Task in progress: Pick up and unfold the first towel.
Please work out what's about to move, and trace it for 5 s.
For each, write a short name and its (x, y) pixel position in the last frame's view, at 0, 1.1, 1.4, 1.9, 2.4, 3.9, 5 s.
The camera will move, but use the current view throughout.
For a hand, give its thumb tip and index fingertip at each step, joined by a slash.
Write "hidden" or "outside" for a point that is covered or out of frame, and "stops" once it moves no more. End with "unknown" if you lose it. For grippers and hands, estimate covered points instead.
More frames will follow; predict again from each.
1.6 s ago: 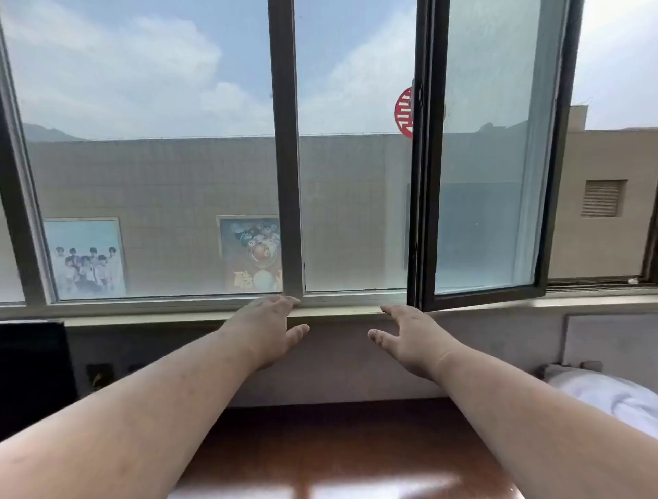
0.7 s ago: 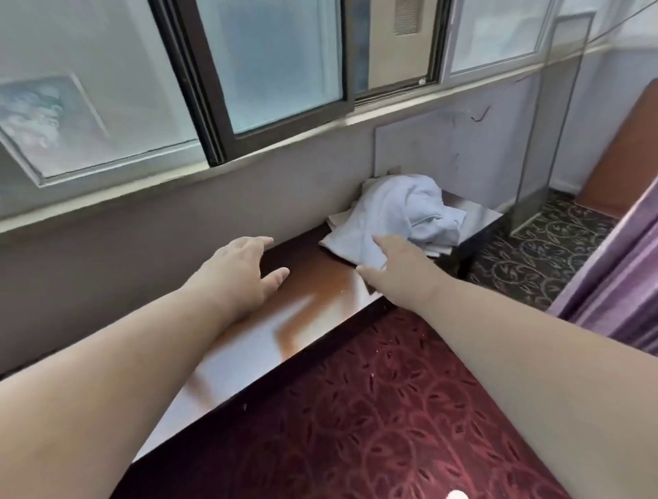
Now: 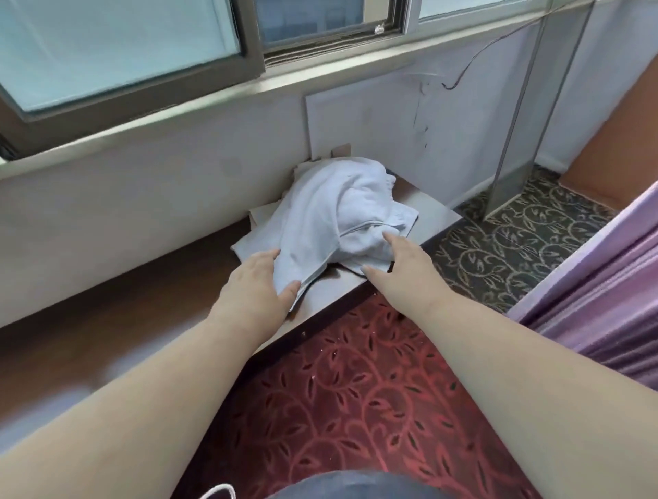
white towel: (329, 211) (329, 211) (327, 207) (323, 199) (291, 186) outside (29, 408)
left hand: (297, 276)/(274, 243) (285, 200)/(275, 187) (296, 205)/(284, 194) (278, 186)/(279, 189) (258, 166)/(240, 178) outside outside/(24, 353)
right hand: (362, 264)/(387, 230) (335, 172)/(343, 158) (337, 173)/(343, 160) (344, 160)/(345, 162) (298, 145)/(297, 144) outside (54, 406)/(99, 357)

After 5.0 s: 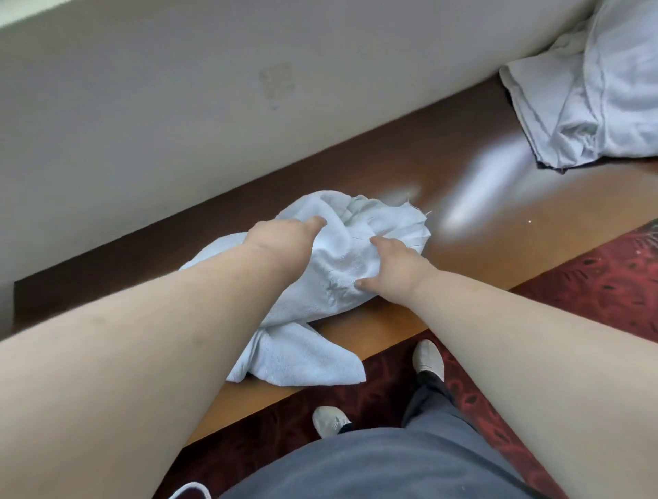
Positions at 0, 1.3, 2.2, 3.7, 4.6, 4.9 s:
white towel: (319, 278) (296, 295) (305, 284) (314, 271) (306, 256) (334, 244)
left hand: (293, 248)/(318, 217) (274, 225)/(264, 217) (277, 199)/(300, 211) (326, 151)/(324, 151) (314, 120)/(319, 121) (340, 95)/(329, 104)
right hand: (355, 282)/(375, 235) (375, 298)/(390, 295) (344, 188)/(332, 218) (380, 274)/(383, 261) (391, 243)/(401, 222) (438, 232)/(435, 232)

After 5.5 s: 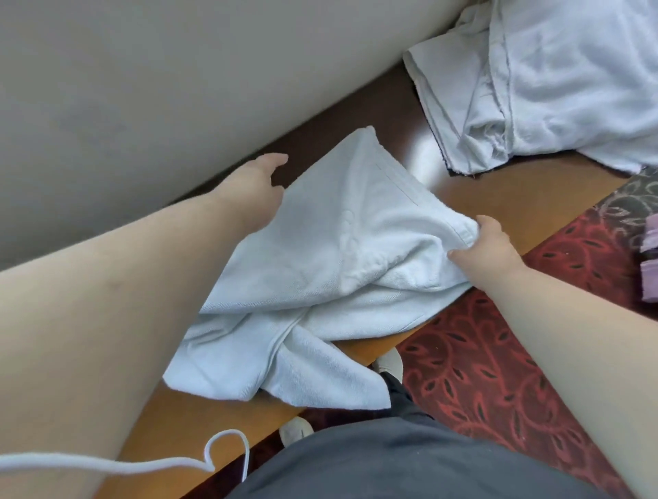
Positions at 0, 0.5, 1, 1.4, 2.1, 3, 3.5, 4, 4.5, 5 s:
white towel: (324, 278) (303, 279) (247, 337) (225, 341) (235, 322) (168, 319) (158, 338) (128, 383) (144, 339) (185, 346)
left hand: (279, 183)/(281, 152) (161, 341)/(141, 337) (159, 362)/(164, 365) (94, 362)/(91, 340) (68, 308)/(87, 293) (10, 342)/(13, 326) (120, 396)/(126, 400) (7, 373)/(53, 361) (89, 432)/(72, 432) (58, 332)/(75, 337)
right hand: (452, 252)/(479, 222) (227, 328)/(218, 292) (171, 332)/(162, 297) (115, 325)/(110, 326) (43, 321)/(27, 253) (5, 222)/(6, 225) (22, 273)/(26, 267) outside (40, 448)/(36, 425) (167, 467)/(141, 452)

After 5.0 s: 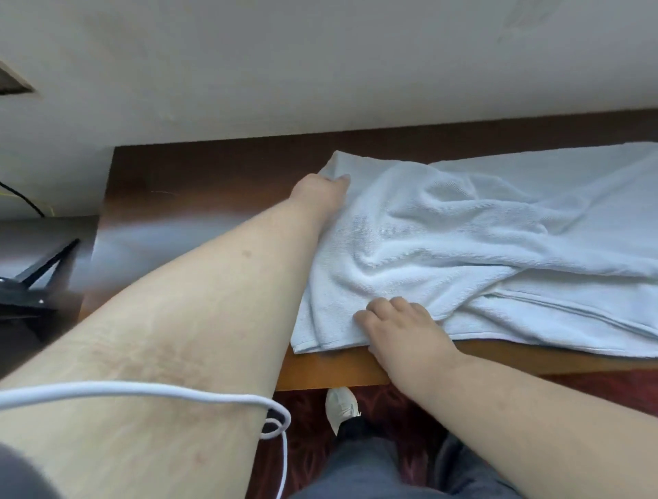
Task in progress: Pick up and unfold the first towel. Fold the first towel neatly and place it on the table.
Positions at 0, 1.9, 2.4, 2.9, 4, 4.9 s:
white towel: (473, 247) hidden (499, 227) (522, 244) (531, 259) (532, 255)
right hand: (379, 346)/(360, 319) (503, 319)/(501, 300) outside/(656, 333) outside outside outside

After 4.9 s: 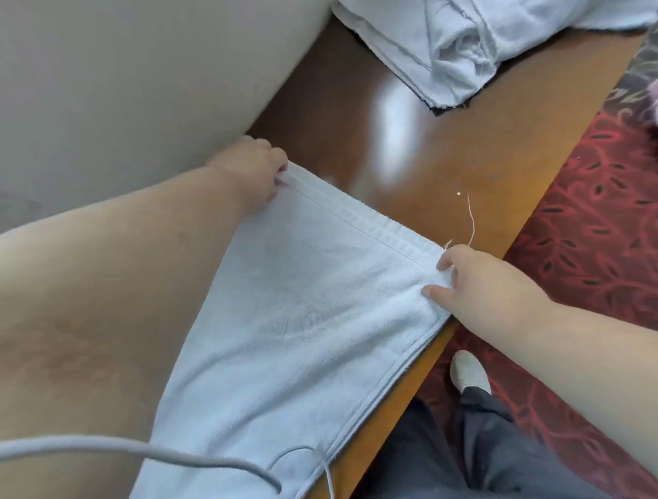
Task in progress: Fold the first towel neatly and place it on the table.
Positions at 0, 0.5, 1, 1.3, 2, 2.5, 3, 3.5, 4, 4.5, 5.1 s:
white towel: (293, 329) (262, 328) (276, 303) (292, 334) (263, 309) (274, 294) (274, 294) (274, 294) (331, 299) (314, 303) (258, 360)
left hand: (272, 178)/(276, 169) (279, 171)/(273, 166) (276, 129)/(277, 120) (306, 241)/(302, 232) (276, 494)/(263, 476) outside/(222, 476) (205, 462)/(202, 459) (316, 318)/(277, 263) (268, 147)/(256, 128) (261, 134)/(261, 131) (67, 172)/(105, 212)
right hand: (421, 287)/(441, 271) (443, 280)/(457, 280) (466, 230)/(467, 230) (412, 256)/(402, 229) (383, 352)/(356, 349) (268, 397)/(252, 395) (311, 322)/(298, 287) (392, 277)/(410, 222) (429, 244)/(453, 237) (439, 245)/(454, 231) (323, 425)/(321, 382)

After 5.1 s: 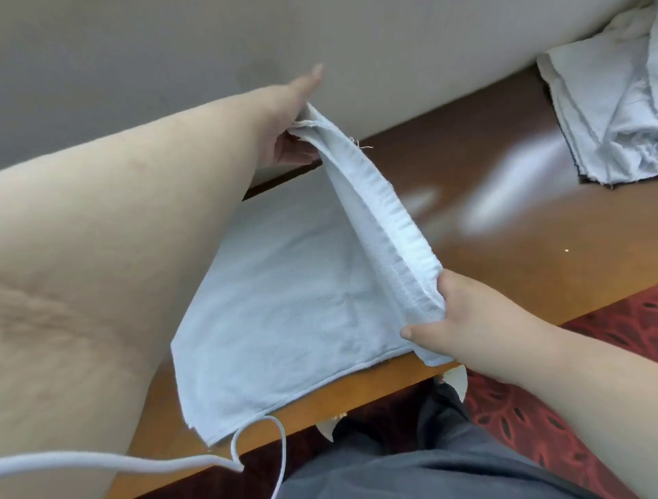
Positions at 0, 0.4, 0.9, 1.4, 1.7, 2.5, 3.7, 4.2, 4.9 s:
white towel: (319, 288) (279, 269) (282, 289) (281, 295) (285, 291) (270, 272) (268, 279) (264, 276) (267, 288)
left hand: (321, 81)/(314, 119) (158, 183)/(161, 169) (145, 251)/(137, 234) (177, 296)/(149, 299) (192, 265)/(178, 245) (193, 389)/(165, 383) (157, 408)/(157, 410) (139, 391)/(154, 389) (164, 413)/(174, 420)
right hand: (400, 327)/(412, 300) (163, 367)/(218, 374) (157, 387)/(167, 391) (258, 276)/(247, 254) (266, 309)/(277, 269) (350, 304)/(366, 287) (348, 302)/(351, 304) (348, 293)/(347, 293) (350, 296)/(358, 310)

